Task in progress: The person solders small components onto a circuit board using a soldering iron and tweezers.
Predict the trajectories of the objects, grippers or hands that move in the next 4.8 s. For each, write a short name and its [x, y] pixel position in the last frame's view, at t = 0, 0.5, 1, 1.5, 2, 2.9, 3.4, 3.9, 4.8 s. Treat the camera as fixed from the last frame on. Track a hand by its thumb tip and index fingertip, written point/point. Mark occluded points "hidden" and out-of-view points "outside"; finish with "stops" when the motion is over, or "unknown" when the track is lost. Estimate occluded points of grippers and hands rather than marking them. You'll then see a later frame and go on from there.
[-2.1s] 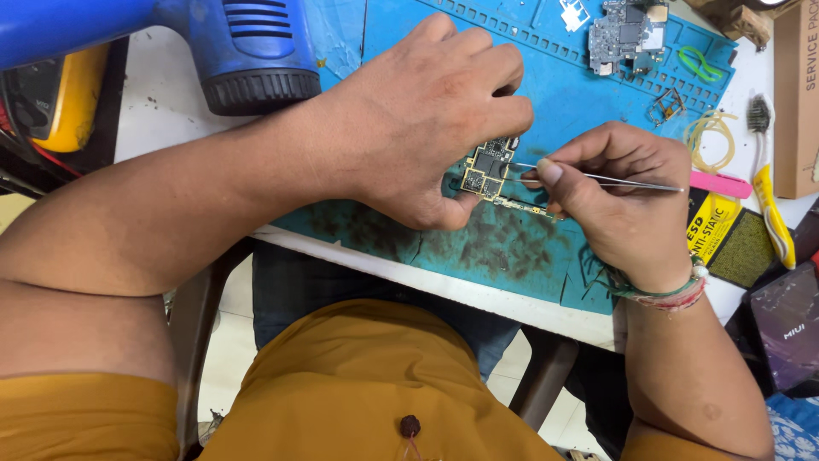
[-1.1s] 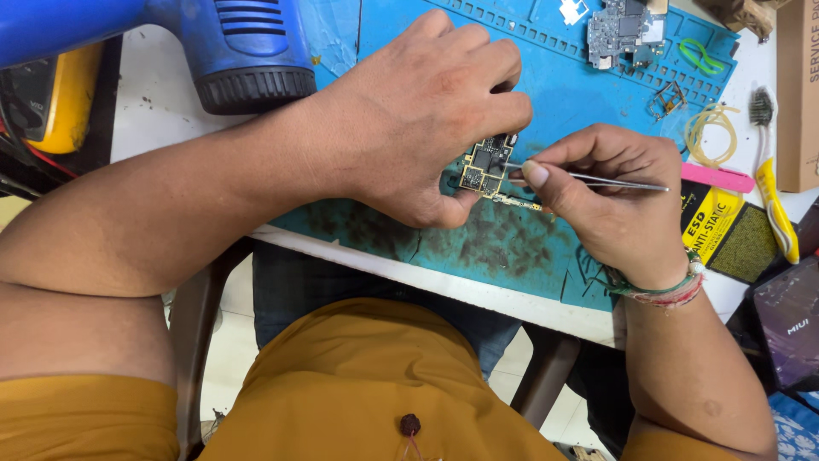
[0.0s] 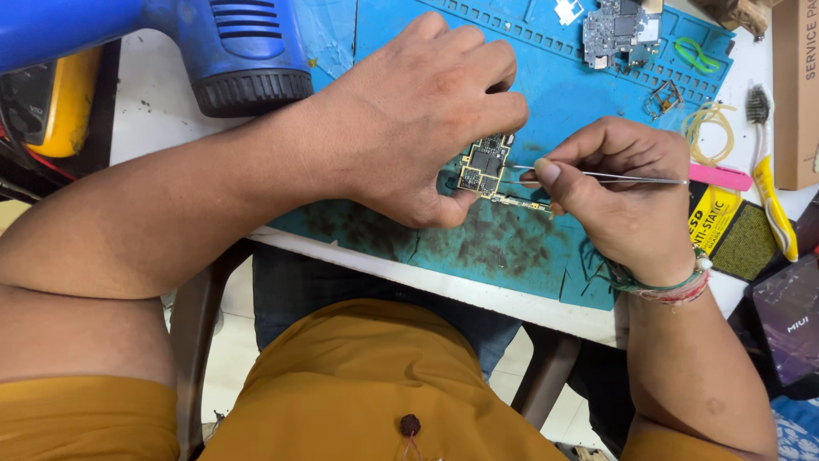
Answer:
curved metal tweezers: [598, 174] [599, 177] [599, 176] [602, 171] [597, 178] [588, 181] [588, 181] [583, 183] [599, 171]
right hand: [546, 166]/[551, 168] [547, 165]/[551, 168] [545, 167]/[551, 169] [547, 164]/[551, 166] [542, 172]/[547, 172] [535, 178]/[540, 177] [534, 180]/[540, 178] [532, 183]/[537, 180] [546, 159]/[549, 159]

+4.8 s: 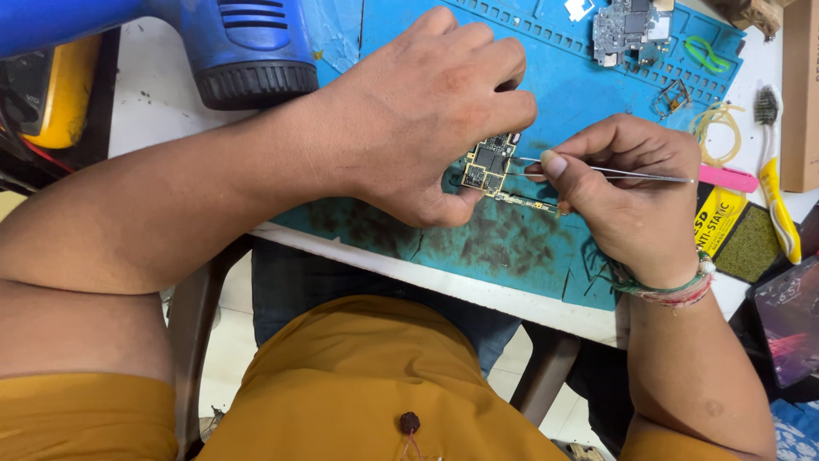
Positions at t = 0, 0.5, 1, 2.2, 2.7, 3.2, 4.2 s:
curved metal tweezers: [607, 170] [603, 170] [606, 172] [662, 147] [656, 166] [625, 169] [618, 174]
gold-trimmed phone circuit board with long arm: [490, 161] [489, 161] [491, 161] [494, 163] [511, 154] stops
left hand: [469, 195]/[501, 122] [467, 195]/[501, 121] [468, 196]/[504, 122] [450, 197]/[521, 112] [470, 184]/[553, 84] [478, 186]/[552, 84] [480, 182]/[548, 83]
right hand: [553, 157]/[556, 157] [550, 157]/[552, 156] [552, 158]/[551, 157] [622, 114]/[612, 107] [611, 141]/[620, 132] [570, 156]/[581, 155] [562, 161]/[575, 157]

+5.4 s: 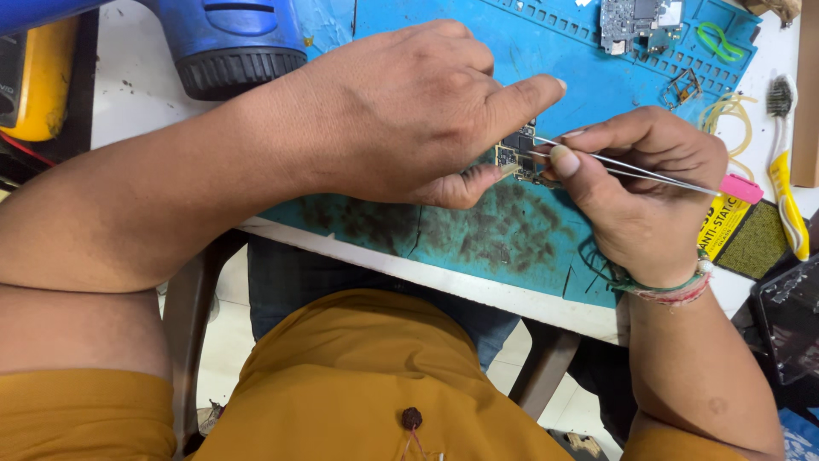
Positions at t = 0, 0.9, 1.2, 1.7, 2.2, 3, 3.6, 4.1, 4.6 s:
curved metal tweezers: [623, 168] [622, 162] [615, 161] [622, 183] [787, 253] hidden hidden [635, 168] [629, 171]
gold-trimmed phone circuit board with long arm: [517, 149] [517, 151] [517, 151] [511, 169] [517, 206] [517, 206] [517, 206] [533, 153] [525, 157]
left hand: [481, 182]/[549, 84] [487, 184]/[550, 86] [487, 186]/[553, 84] [507, 181]/[526, 128] [509, 232]/[514, 170] outside/[322, 359] [511, 317]/[519, 192] [493, 203]/[522, 97] [485, 188]/[516, 98]
right hand: [566, 152]/[576, 145] [566, 148]/[573, 147] [560, 152]/[569, 139] [570, 166]/[588, 151] [787, 221]/[771, 150] [805, 249]/[796, 180] [791, 218]/[791, 147] [586, 148]/[594, 130] [578, 158]/[590, 140]

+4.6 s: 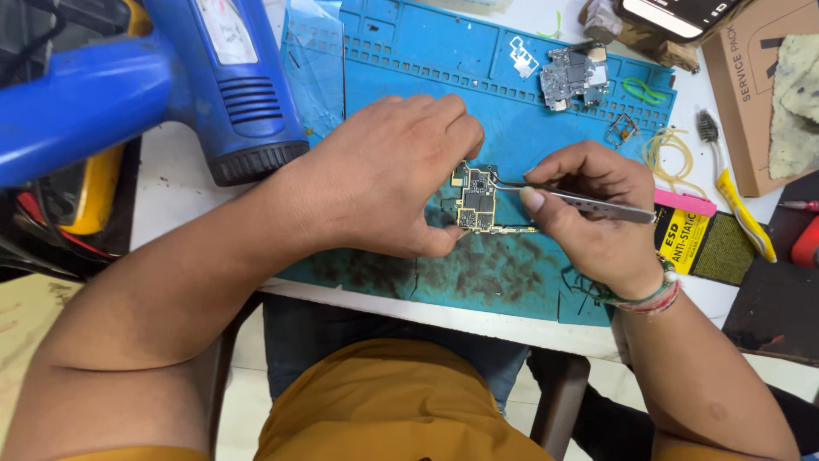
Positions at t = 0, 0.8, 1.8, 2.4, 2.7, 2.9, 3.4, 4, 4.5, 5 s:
curved metal tweezers: [576, 201] [565, 201] [550, 199] [551, 199] [553, 199] [555, 200] [556, 202] [556, 200] [555, 203] [559, 207]
left hand: [448, 231]/[461, 151] [438, 231]/[460, 152] [438, 232]/[462, 153] [441, 235]/[460, 164] [443, 238]/[465, 168] stops
right hand: [529, 195]/[537, 178] [526, 194]/[533, 172] [507, 197]/[506, 183] [507, 197]/[508, 185] [507, 198]/[510, 189] [508, 200]/[511, 188] [508, 199]/[513, 190] [509, 200]/[513, 191] [509, 199]/[511, 189] [512, 203]/[515, 195]

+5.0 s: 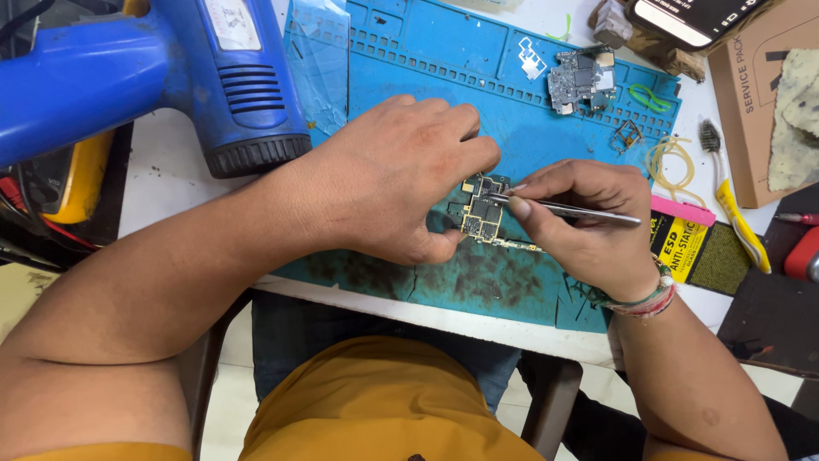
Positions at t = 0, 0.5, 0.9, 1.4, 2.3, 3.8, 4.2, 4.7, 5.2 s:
curved metal tweezers: [567, 209] [601, 173] [598, 169] [565, 191] [552, 191] [556, 189] stops
right hand: [519, 204]/[523, 196] [561, 167]/[569, 137] [555, 162]/[567, 149] [508, 197]/[515, 190] [496, 196]/[508, 189] [499, 193]/[509, 189] stops

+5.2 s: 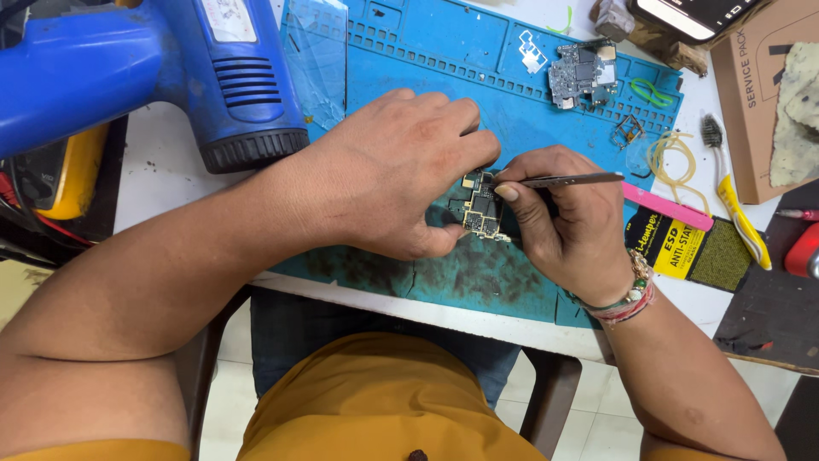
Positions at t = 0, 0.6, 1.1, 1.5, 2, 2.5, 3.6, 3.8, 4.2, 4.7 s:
curved metal tweezers: [558, 181] [613, 189] [497, 209] [510, 219] [532, 194] [607, 205] [634, 154] [634, 154] [636, 151] [638, 149]
gold-trimmed phone circuit board with long arm: [482, 204] [469, 201] [456, 203] [466, 205] [496, 198] [490, 190] stops
translucent flux tube with green label: hidden hidden hidden hidden hidden [486, 21] [505, 92] [505, 93] [510, 93] [514, 96]
blue heat gun: [201, 58] [201, 58] [201, 58] [201, 58] [201, 58] [141, 38] [152, 53] stops
left hand: [454, 233]/[479, 162] [478, 213]/[439, 163] [454, 88]/[475, 31] [459, 39]/[473, 8] unknown
right hand: [502, 182]/[508, 180] [549, 173]/[559, 156] [459, 237]/[471, 189] [492, 233]/[481, 199] [475, 228]/[509, 162] [570, 176]/[585, 147] [609, 141]/[599, 123] [608, 141]/[599, 123] [621, 141]/[602, 121] [624, 143]/[612, 117]

